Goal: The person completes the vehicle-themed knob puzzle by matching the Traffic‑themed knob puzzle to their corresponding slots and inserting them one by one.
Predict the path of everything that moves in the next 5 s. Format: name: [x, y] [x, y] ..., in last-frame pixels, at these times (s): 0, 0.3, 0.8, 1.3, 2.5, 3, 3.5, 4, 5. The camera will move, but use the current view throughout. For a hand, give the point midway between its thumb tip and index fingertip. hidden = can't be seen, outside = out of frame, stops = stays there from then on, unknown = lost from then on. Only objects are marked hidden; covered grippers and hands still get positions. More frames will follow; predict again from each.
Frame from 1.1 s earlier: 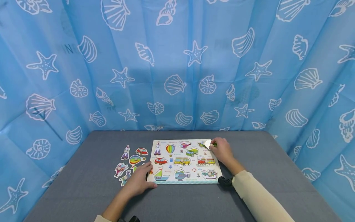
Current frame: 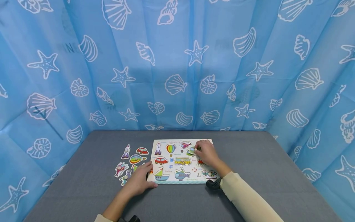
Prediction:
right hand: [198, 150] [197, 151] [195, 152] [196, 149] [217, 154] [219, 157] [220, 160] stops

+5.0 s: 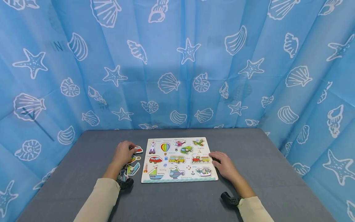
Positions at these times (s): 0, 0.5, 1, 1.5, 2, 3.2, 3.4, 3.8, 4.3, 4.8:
red car puzzle piece: [137, 150] [143, 152] [155, 159] stops
left hand: [140, 149] [146, 150] [156, 156] [159, 158] [160, 158] [159, 159] [159, 158] [159, 159] [158, 155] [142, 153]

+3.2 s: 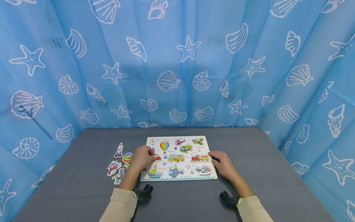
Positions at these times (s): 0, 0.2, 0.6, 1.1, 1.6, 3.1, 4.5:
rainbow hot-air balloon puzzle piece: [128, 157] [128, 157] [128, 157] [128, 157] hidden [133, 150] [160, 143]
left hand: [159, 158] [158, 157] [158, 157] [158, 154] [141, 152] [137, 153] [163, 145]

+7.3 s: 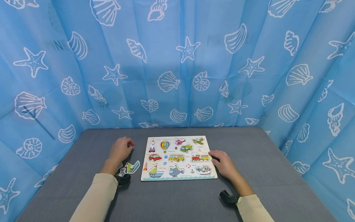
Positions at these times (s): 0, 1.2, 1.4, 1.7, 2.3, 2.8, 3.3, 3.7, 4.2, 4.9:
rocket puzzle piece: hidden [120, 151] [121, 150] [122, 149] [132, 144] [140, 143] [144, 142] [143, 142] [149, 141] [152, 144]
left hand: [136, 147] [126, 150] [126, 150] [127, 148] [136, 143] [144, 143] [148, 142] [147, 143] [152, 141] [156, 145]

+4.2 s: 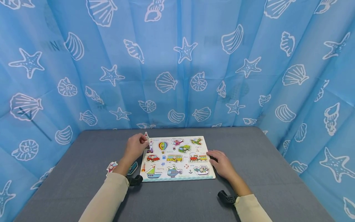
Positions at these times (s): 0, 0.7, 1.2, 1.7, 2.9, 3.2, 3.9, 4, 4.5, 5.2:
sailboat puzzle piece: [133, 168] [133, 168] [133, 168] [133, 168] [133, 168] [133, 168] [132, 167] [132, 167] [135, 164] [147, 168]
left hand: [150, 142] [154, 145] [156, 147] [155, 147] [140, 161] [137, 166] [134, 169] [134, 168] [138, 166] [150, 169]

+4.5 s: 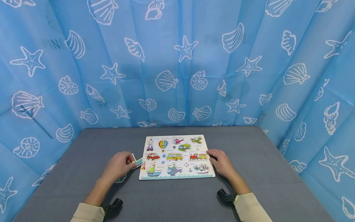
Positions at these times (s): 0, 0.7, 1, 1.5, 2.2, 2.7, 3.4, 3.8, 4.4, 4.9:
sailboat puzzle piece: [135, 162] [148, 167] [151, 167] [154, 170] stops
left hand: [138, 164] [150, 167] [154, 168] [157, 169] [157, 170] [157, 171] [157, 171] [157, 172] [156, 167] [144, 160]

